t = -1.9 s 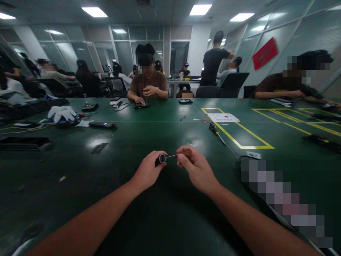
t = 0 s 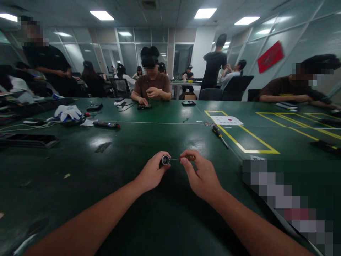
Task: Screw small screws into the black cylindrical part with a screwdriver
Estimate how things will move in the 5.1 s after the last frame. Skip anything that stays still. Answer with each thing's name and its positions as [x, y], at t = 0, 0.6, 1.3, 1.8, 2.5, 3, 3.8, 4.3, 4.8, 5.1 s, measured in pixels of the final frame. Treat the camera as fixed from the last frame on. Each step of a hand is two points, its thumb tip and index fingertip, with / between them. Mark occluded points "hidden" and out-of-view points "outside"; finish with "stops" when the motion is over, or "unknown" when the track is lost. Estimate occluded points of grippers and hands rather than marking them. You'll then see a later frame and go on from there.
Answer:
right hand: [184, 159]/[181, 157] [181, 161]/[178, 158] [182, 160]/[178, 158] [182, 161]/[179, 158] [181, 162]/[177, 158] [181, 160]/[179, 157] [179, 163]/[175, 159] [177, 165]/[172, 163] [184, 154]/[182, 152] [180, 160]/[177, 156]

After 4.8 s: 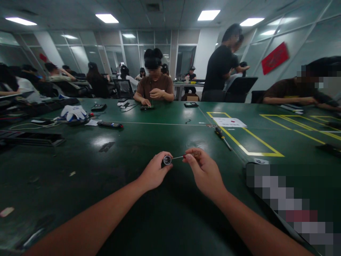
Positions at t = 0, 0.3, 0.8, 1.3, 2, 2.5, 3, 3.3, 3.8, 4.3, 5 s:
small red-handled screwdriver: [184, 156] [182, 158] [178, 170] [181, 163] [184, 157] [184, 157] [181, 159] [183, 157] [182, 158] stops
right hand: [187, 155]/[185, 153] [183, 160]/[180, 157] [177, 175]/[170, 173] [182, 163]/[176, 164] [190, 150]/[186, 153] [190, 152]/[186, 152] [185, 157]/[181, 156] [188, 155]/[184, 154] [186, 157]/[182, 156] [186, 156]/[182, 155] [184, 160]/[179, 160]

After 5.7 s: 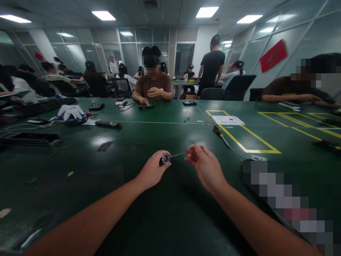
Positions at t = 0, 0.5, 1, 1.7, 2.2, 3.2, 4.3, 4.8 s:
small red-handled screwdriver: [186, 152] [180, 155] [181, 157] [183, 153] [181, 154] [180, 157] [180, 155] [180, 154]
right hand: [194, 144]/[189, 149] [185, 153]/[182, 152] [184, 154]/[181, 154] [189, 147]/[185, 150] [185, 152]/[181, 152] [185, 153]/[181, 154] [185, 152]/[182, 151] [185, 151]/[183, 151]

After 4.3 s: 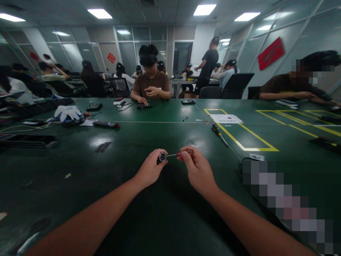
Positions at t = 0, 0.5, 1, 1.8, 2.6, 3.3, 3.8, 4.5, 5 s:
small round dark insert: hidden hidden hidden hidden hidden [164, 162] [164, 162] [166, 165] [176, 179]
right hand: [183, 152]/[180, 151] [183, 151]/[181, 151] [193, 143]/[187, 149] [186, 151]/[181, 151] [184, 154]/[180, 153] [183, 155]/[179, 155] [183, 155]/[179, 155] [181, 155]/[178, 156] [186, 151]/[183, 151]

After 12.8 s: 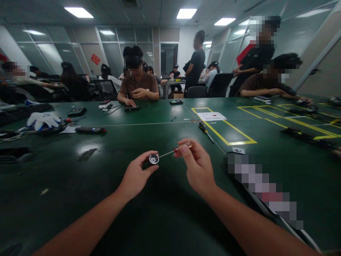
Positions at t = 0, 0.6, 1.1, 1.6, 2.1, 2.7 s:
small red-handled screwdriver: [176, 150] [170, 155] [169, 156] [172, 153] [164, 162] [174, 152]
right hand: [182, 146]/[178, 144] [173, 154]/[170, 151] [172, 155]/[169, 151] [176, 147]/[174, 147] [168, 162]/[163, 165] [182, 141]/[178, 146]

